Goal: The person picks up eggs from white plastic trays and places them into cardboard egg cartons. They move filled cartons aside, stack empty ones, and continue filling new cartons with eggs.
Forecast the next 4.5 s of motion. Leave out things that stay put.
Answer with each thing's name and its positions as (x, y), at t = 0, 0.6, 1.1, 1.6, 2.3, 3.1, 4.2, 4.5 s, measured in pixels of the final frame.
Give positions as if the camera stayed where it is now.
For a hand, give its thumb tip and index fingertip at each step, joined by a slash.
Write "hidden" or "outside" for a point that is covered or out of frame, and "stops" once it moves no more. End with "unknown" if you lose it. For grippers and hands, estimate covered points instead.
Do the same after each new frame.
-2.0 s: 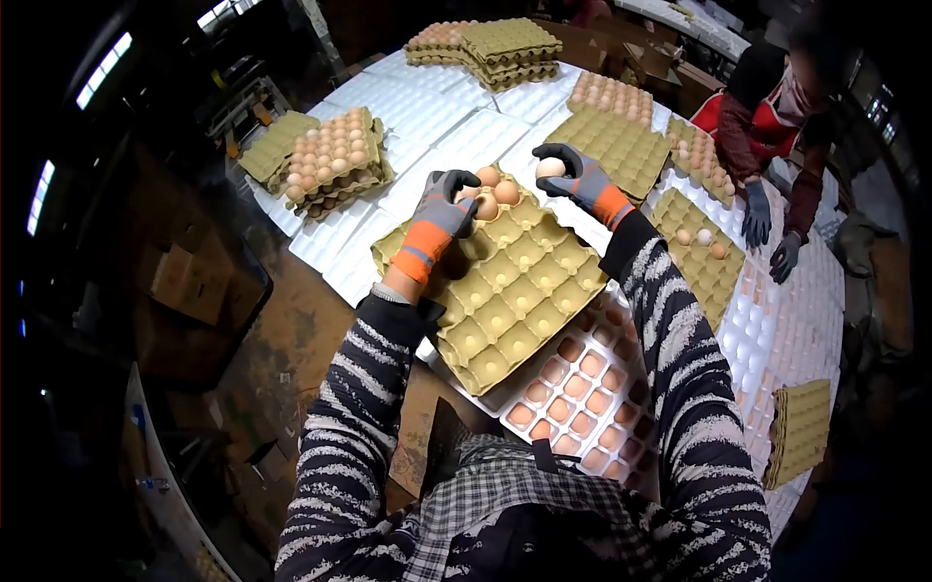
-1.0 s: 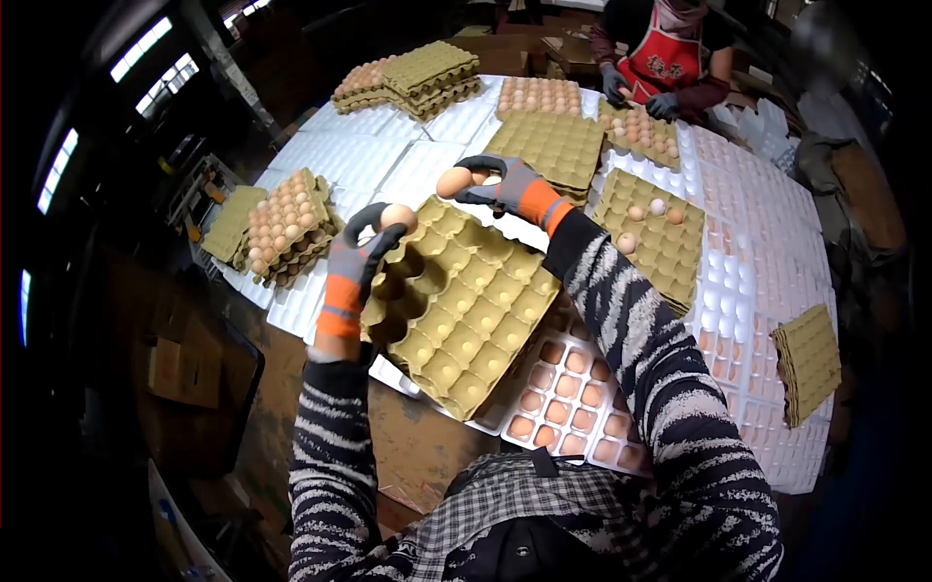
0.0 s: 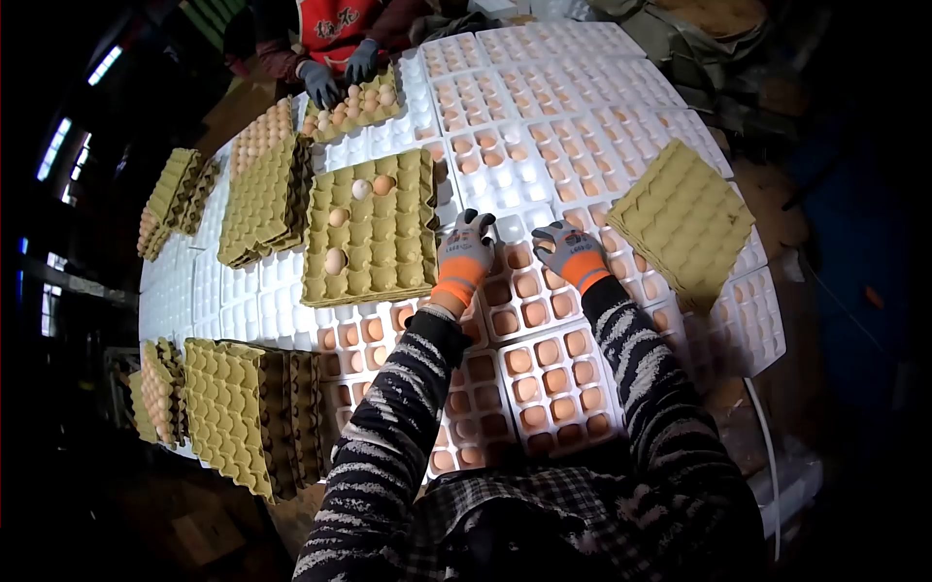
cardboard egg tray: (229, 413) (229, 413) (226, 426) (429, 194) (686, 220) stops
handful of eggs: (548, 247) (528, 251) hidden hidden hidden hidden hidden hidden
handful of eggs: hidden hidden hidden hidden (256, 486) (246, 490) (211, 473) (273, 411)
handful of eggs: hidden hidden hidden hidden (252, 460) (239, 465) (294, 372) (459, 273)
left hand: (493, 243)/(492, 223) (501, 281)/(503, 253) (381, 483)/(378, 462) (354, 514)/(356, 501) (337, 507)/(311, 496) (259, 491)/(236, 481) (232, 481)/(209, 463) (296, 425)/(268, 398)
right hand: (537, 251)/(536, 231) (551, 215)/(556, 185) (255, 423)/(228, 438) (510, 289)/(476, 249) (592, 255)/(586, 212) (245, 474)/(229, 464) (292, 394)/(277, 364) (451, 262)/(447, 263)

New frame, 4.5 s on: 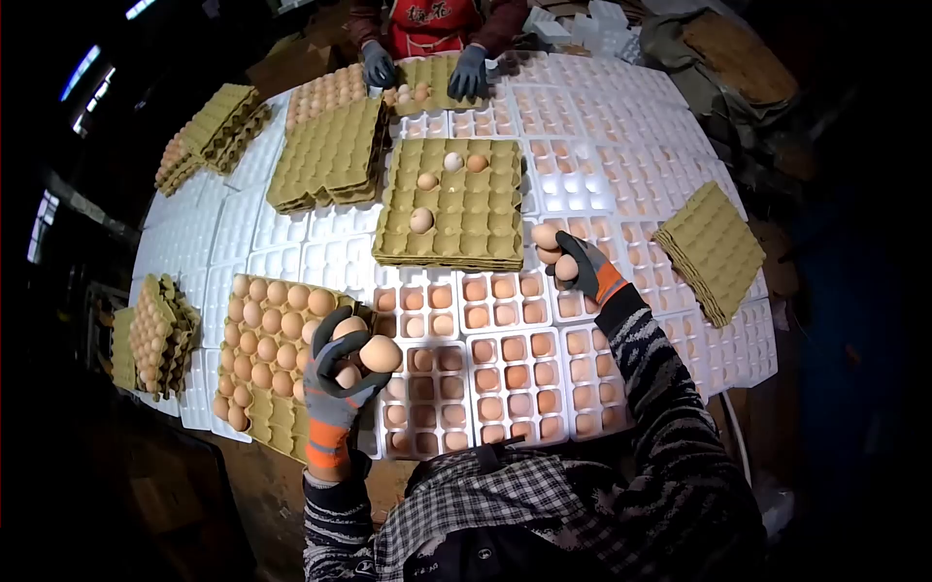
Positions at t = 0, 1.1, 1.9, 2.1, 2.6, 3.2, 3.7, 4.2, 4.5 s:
stack of cardboard trays with four eggs: (451, 201) (451, 201) (449, 204) (461, 195) (606, 136) (610, 159) stops
handful of eggs: (363, 351) (564, 170) (567, 160) (567, 160) hidden hidden hidden hidden hidden
handful of eggs: (553, 250) (601, 175) (580, 178) (580, 178) hidden hidden hidden hidden hidden
handful of eggs: hidden hidden hidden hidden hidden (296, 393) (256, 412) (225, 390) (246, 366)
handful of eggs: hidden hidden hidden hidden hidden (306, 308) (305, 325) (294, 316) (281, 331)
left hand: (384, 371)/(359, 334) (584, 177)/(583, 162) (377, 241)/(373, 224) (388, 224)/(376, 213) (543, 161)/(521, 142) (317, 392)/(284, 374) (270, 418)/(253, 389) (232, 395)/(225, 379) (254, 389)/(258, 364)
right hand: (556, 237)/(543, 240) (597, 172)/(600, 154) (486, 241)/(518, 205) (503, 237)/(527, 201) (643, 183)/(656, 171) (452, 255)/(452, 215) (300, 352)/(282, 326) (287, 348)/(258, 321) (285, 354)/(278, 351)

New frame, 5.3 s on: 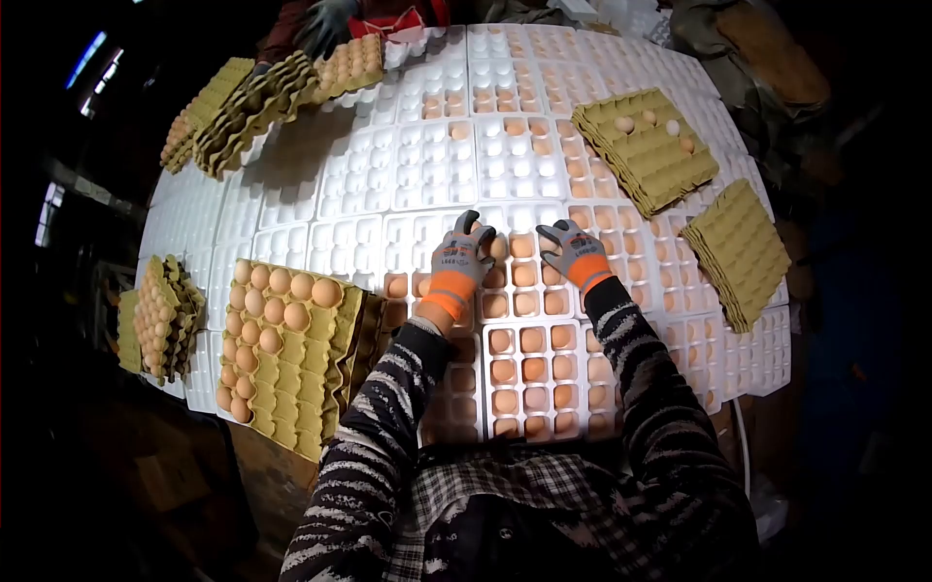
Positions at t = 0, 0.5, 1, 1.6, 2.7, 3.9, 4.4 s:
handful of eggs: (488, 244) (520, 209) hidden hidden hidden hidden hidden
handful of eggs: (550, 244) (550, 219) hidden hidden hidden hidden hidden
handful of eggs: hidden hidden (276, 327) (252, 336) (314, 268) (399, 227) hidden
handful of eggs: hidden hidden (309, 300) (288, 294) (464, 244) (429, 254) hidden
left hand: (488, 259)/(490, 232) (537, 205)/(536, 181) (308, 353)/(279, 324) (270, 334)/(264, 324) (326, 296)/(320, 258) (408, 192)/(418, 174) (262, 342)/(242, 325)
right hand: (546, 254)/(544, 226) (550, 221)/(547, 194) (457, 241)/(443, 212) (311, 291)/(283, 274) (458, 254)/(458, 228) (456, 228)/(448, 196) (260, 295)/(239, 291)

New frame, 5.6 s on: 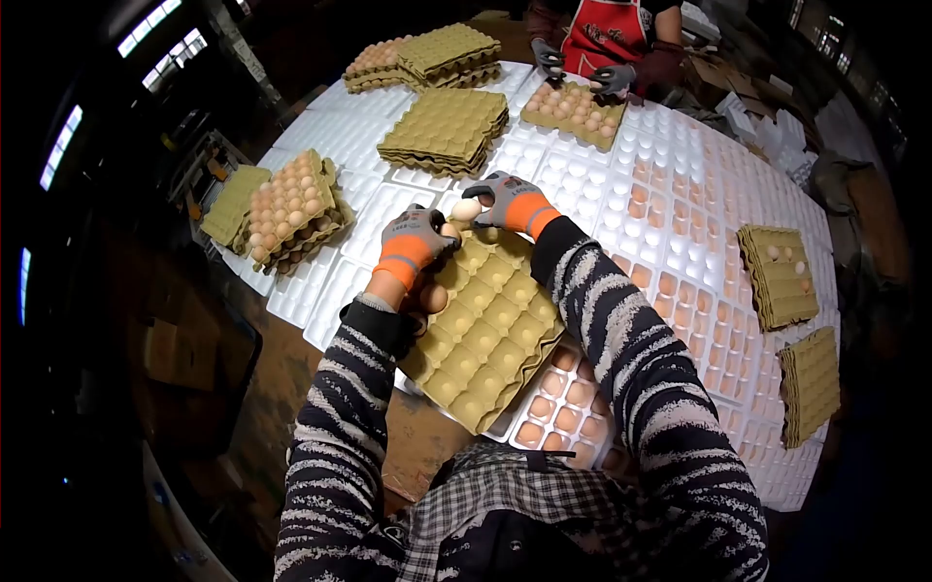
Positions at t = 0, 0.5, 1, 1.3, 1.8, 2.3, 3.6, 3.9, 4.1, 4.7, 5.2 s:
handful of eggs: (446, 230) (634, 233) (682, 236) (695, 231) hidden hidden hidden hidden hidden hidden hidden
handful of eggs: (470, 207) (703, 259) (715, 274) (701, 259) hidden hidden hidden hidden hidden hidden hidden
handful of eggs: hidden (399, 324) (399, 324) (399, 324) (399, 324) (385, 331) (388, 291) (578, 214) (623, 208) (633, 205) (662, 210)
handful of eggs: hidden (418, 293) (418, 293) (418, 293) (418, 293) (418, 292) (543, 227) (638, 239) (647, 250) (650, 228) (631, 240)
left hand: (457, 241)/(441, 229) (642, 247)/(637, 221) (690, 241)/(691, 233) (704, 240)/(708, 220) (679, 381)/(689, 355) (402, 356)/(383, 326) (401, 303)/(386, 273) (585, 240)/(585, 208) (626, 219)/(628, 202) (630, 200)/(635, 197) (639, 186)/(644, 171)
right hand: (477, 220)/(471, 196) (699, 267)/(707, 249) (713, 276)/(712, 259) (703, 257)/(704, 244) (712, 250)/(716, 233) (445, 308)/(419, 292) (541, 248)/(537, 217) (640, 253)/(636, 233) (648, 253)/(645, 236) (651, 237)/(649, 218) (652, 232)/(665, 209)

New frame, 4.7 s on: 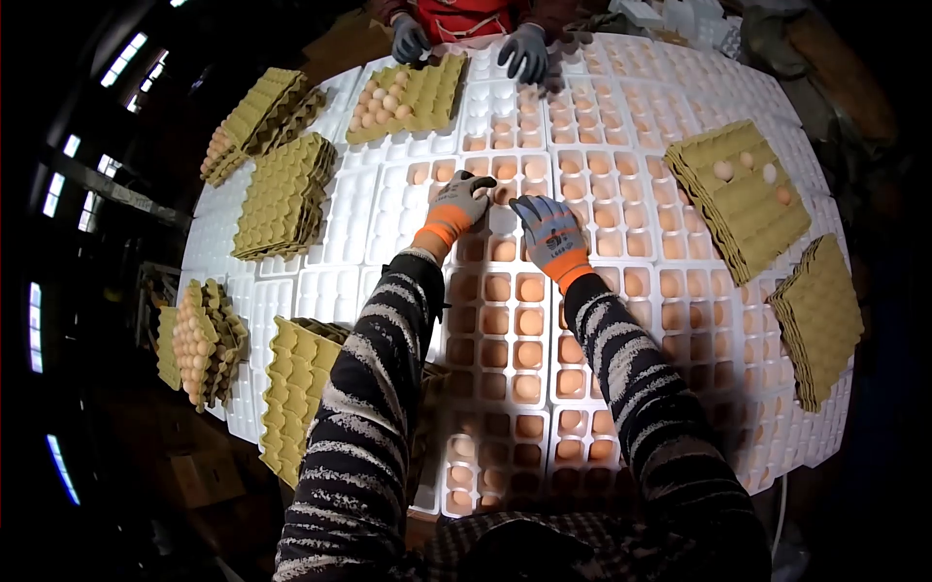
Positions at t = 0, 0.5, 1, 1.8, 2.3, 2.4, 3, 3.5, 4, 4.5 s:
cardboard egg tray: (306, 396) (306, 396) (335, 435) (862, 326) (844, 323) (840, 316) (823, 327) stops
stack of cardboard trays full of eggs: hidden hidden hidden (345, 419) (345, 419) (345, 419) (345, 419) (336, 425) (367, 422) (560, 443)
handful of eggs: (492, 194) (459, 242) hidden hidden hidden hidden hidden hidden hidden hidden
handful of eggs: (524, 215) (493, 253) hidden hidden hidden hidden hidden hidden hidden hidden
left hand: (483, 192)/(492, 181) (395, 236)/(408, 195) (248, 473)/(235, 448) (458, 513)/(447, 483) (468, 524)/(463, 499) (448, 526)/(443, 503) (246, 431)/(247, 411) (266, 396)/(295, 392) (278, 404)/(302, 395) (456, 441)/(482, 403)
right hand: (527, 229)/(515, 204) (521, 228)/(524, 190) (375, 459)/(367, 454) (870, 377)/(877, 361) (806, 365)/(817, 331) (809, 371)/(814, 342) (555, 451)/(568, 404) (392, 476)/(404, 443) (451, 465)/(460, 438) (647, 485)/(657, 457)

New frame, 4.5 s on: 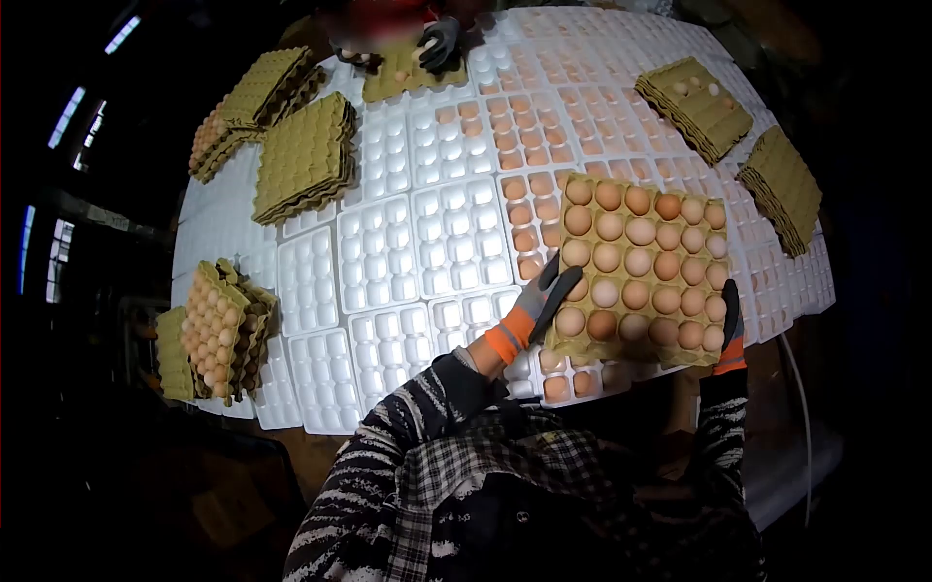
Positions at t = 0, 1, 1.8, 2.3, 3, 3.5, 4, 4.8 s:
handful of eggs: (580, 308) (592, 284) (516, 275) (454, 395) (498, 400) hidden hidden hidden
handful of eggs: (623, 317) (632, 298) (623, 299) (498, 399) (506, 391) stops
handful of eggs: hidden hidden hidden hidden (649, 309) (650, 292) (657, 247) (415, 340)
handful of eggs: hidden hidden hidden hidden hidden (721, 324) (731, 278) (634, 317)
left hand: (573, 272)/(574, 251) (592, 303)/(597, 265) (525, 299)/(528, 259) (453, 409)/(464, 385) (520, 365)/(539, 339) (640, 295)/(655, 273) (653, 268)/(662, 242) (407, 328)/(430, 312)
right hand: (713, 290)/(707, 275) (626, 313)/(627, 285) (611, 323)/(619, 286) (495, 410)/(488, 391) (633, 364)/(644, 338) (720, 331)/(730, 302) (726, 287)/(723, 255) (657, 292)/(621, 291)

